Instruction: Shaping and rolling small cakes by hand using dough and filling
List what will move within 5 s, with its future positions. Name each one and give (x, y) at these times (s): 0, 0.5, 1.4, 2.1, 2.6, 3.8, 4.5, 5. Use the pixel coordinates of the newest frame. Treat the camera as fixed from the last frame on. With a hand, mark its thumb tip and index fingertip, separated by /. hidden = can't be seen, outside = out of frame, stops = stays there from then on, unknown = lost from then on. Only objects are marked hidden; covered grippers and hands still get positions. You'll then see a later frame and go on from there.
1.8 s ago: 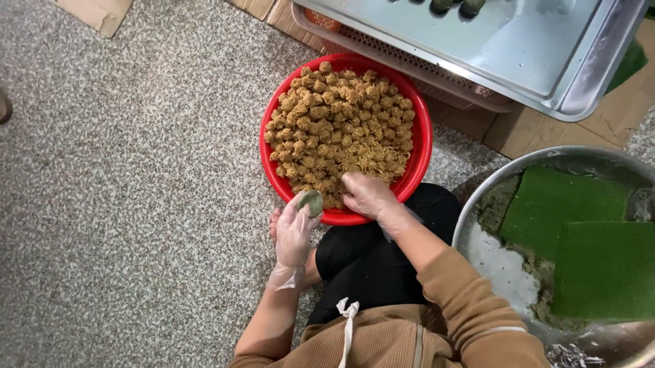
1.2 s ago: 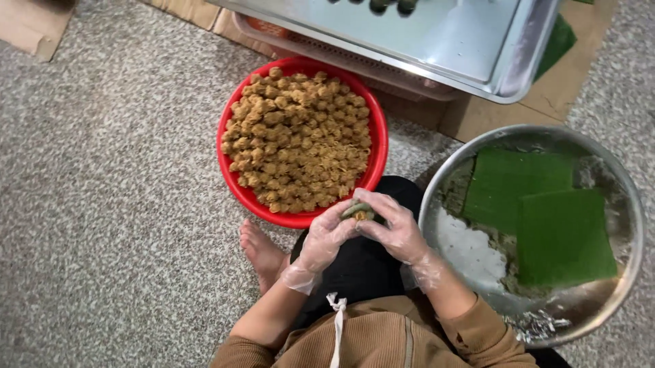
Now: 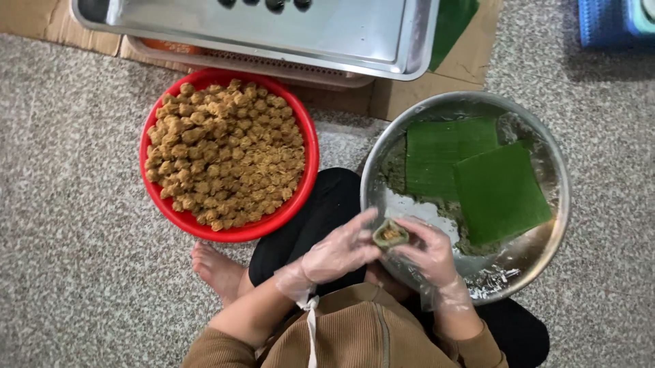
small green dough cake: (390, 235) (402, 243) (409, 239) (407, 246) (405, 235) (428, 233) (428, 243) (427, 240)
left hand: (384, 252)/(384, 210) (398, 257)/(403, 228) (398, 248)/(404, 226) (395, 240)/(405, 229) (406, 226)/(417, 227) (430, 231)/(433, 215) (420, 246)/(427, 232) (428, 255)/(434, 234)
right hand: (382, 250)/(389, 221) (395, 255)/(404, 236) (384, 245)/(405, 218) (392, 257)/(404, 232) (440, 236)/(443, 226) (418, 249)/(436, 221) (426, 253)/(436, 239) (433, 247)/(439, 242)

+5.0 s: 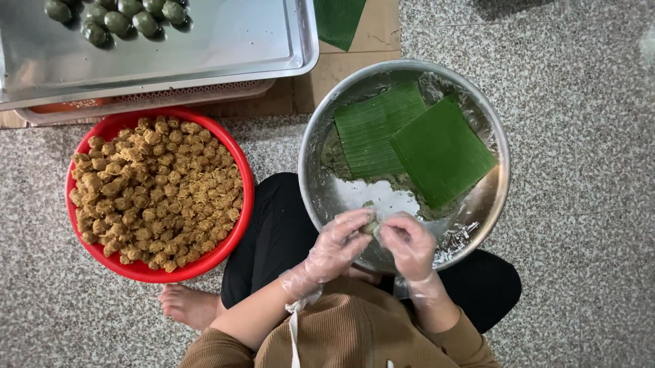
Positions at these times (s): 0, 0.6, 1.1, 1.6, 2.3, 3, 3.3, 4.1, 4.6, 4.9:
small green dough cake: (369, 226) (358, 215) hidden hidden (370, 222) (360, 218) (358, 219) (237, 105) (139, 12) hidden
left hand: (372, 240)/(372, 218) (357, 209)/(367, 203) (364, 197)/(379, 183) (354, 188)/(379, 189) (366, 212)/(374, 210) (357, 206)/(369, 207) (357, 206)/(365, 204) (342, 197)/(357, 189) outside/(143, 4) outside
right hand: (379, 230)/(383, 223) (383, 203)/(384, 197) (350, 208)/(357, 181) (362, 207)/(377, 164) (371, 232)/(373, 219) (385, 210)/(382, 209) (362, 216)/(360, 204) (333, 210)/(347, 163) (376, 213)/(386, 189) (371, 208)/(377, 193)

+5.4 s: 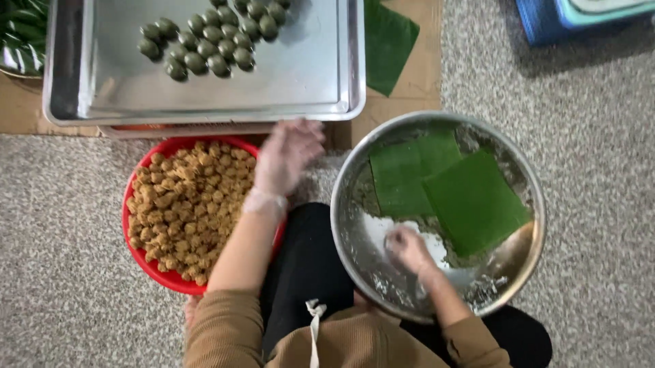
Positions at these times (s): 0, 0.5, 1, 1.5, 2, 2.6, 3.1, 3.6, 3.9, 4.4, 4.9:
small green dough cake: hidden hidden hidden hidden (385, 234) (388, 230) hidden hidden hidden (337, 257) (230, 279)
left hand: (278, 120)/(301, 118) (389, 224)/(395, 231) (387, 218)/(387, 222) (389, 210)/(400, 228) (390, 214)/(392, 219) (390, 209)/(395, 215) (413, 222)/(428, 219) (399, 216)/(418, 210) (389, 235)/(400, 236) (330, 250)/(344, 245) (223, 276)/(231, 259)
right hand: (385, 248)/(384, 239) (378, 238)/(382, 227) (397, 238)/(413, 233) (390, 236)/(387, 231) (432, 236)/(437, 241) (392, 234)/(390, 234) (381, 229)/(394, 199) (400, 220)/(412, 189) (387, 229)/(411, 191) (339, 255)/(336, 235) (240, 250)/(230, 236)

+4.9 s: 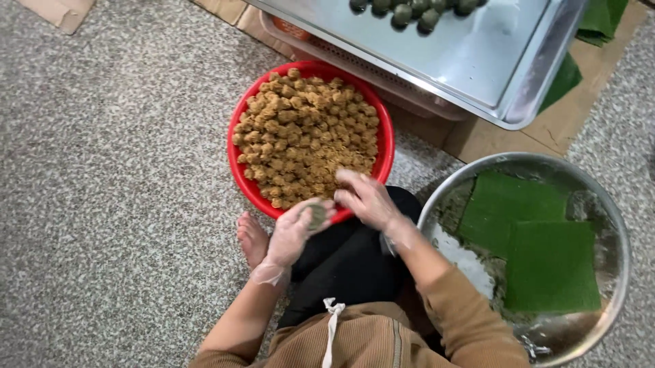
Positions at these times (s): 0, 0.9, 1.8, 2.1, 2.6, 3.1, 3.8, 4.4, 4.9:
small green dough cake: (316, 216) (311, 200) (411, 236) (424, 246) (425, 250) (425, 252) (430, 256) (436, 262) (446, 265)
golden filling ball: hidden (332, 178) (412, 238) (427, 244) (426, 245) (426, 253) hidden hidden hidden
left hand: (312, 209)/(323, 198) (309, 198)/(311, 185) (405, 242)/(409, 216) (417, 259)/(425, 228) (418, 246)/(425, 231) (418, 257)/(425, 238) (423, 261)/(432, 250) (430, 274)/(435, 252) (439, 262)/(454, 254)
right hand: (336, 194)/(332, 177) (326, 188)/(327, 171) (410, 245)/(423, 231) (416, 254)/(428, 238) (413, 258)/(434, 235) (414, 265)/(433, 236) (416, 260)/(431, 245) (434, 259)/(444, 248) (437, 271)/(449, 262)

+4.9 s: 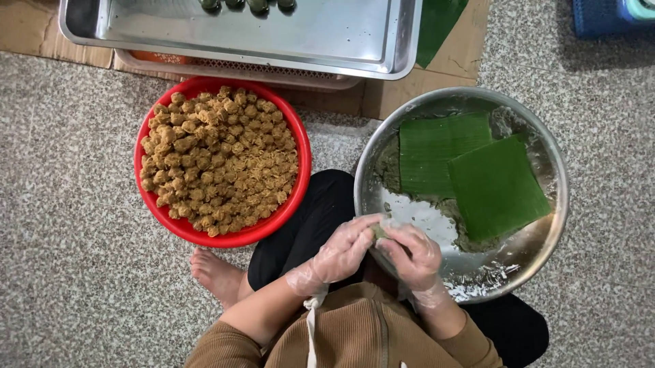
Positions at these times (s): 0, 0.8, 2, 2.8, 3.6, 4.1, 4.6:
small green dough cake: (379, 232) (376, 232) (402, 240) hidden (394, 220) (410, 223) (426, 225)
left hand: (371, 232)/(385, 218) (371, 219)/(382, 221) (404, 205)/(406, 238) (402, 217)/(401, 232) (406, 209)/(409, 198) (409, 195)/(432, 196) (415, 204)/(435, 210)
right hand: (373, 241)/(380, 228) (375, 241)/(379, 228) (399, 247)/(409, 219) (400, 243)/(401, 237) (414, 215)/(427, 199) (393, 222)/(409, 200) (454, 221)/(476, 196)

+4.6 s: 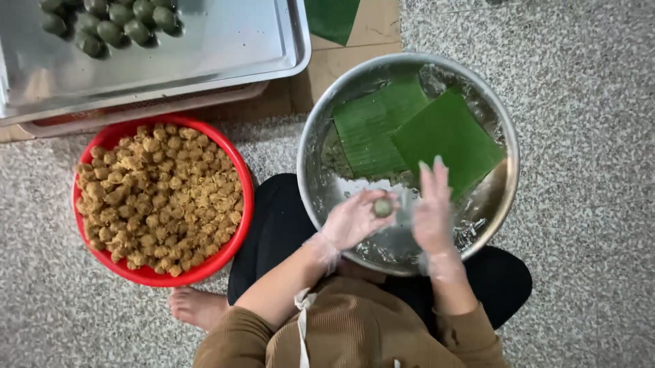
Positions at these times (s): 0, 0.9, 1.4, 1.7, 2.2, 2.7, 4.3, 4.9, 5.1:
small green dough cake: (382, 208) (359, 201) hidden hidden hidden hidden hidden hidden hidden
smooth square banana leaf: (447, 144) (447, 144) (447, 144) (447, 144) (447, 144) (449, 148) (419, 121) stops
large mass of green dough: (406, 181) (406, 181) (406, 181) (406, 181) (406, 181) (406, 181) (437, 187) (435, 202) (425, 211)
left hand: (366, 189)/(386, 190) (348, 178)/(372, 177) (173, 52)/(175, 43) outside (153, 56)/(193, 47) (391, 208)/(389, 205) (402, 204)/(398, 201) (422, 200)/(417, 201) (413, 210)/(409, 203)
right hand: (405, 197)/(419, 166) (392, 204)/(386, 186) (399, 206)/(396, 203) (396, 207)/(395, 207) (396, 208)/(398, 207) (432, 211)/(438, 210) (452, 175)/(469, 147) (438, 185)/(450, 185) (429, 189)/(428, 189)

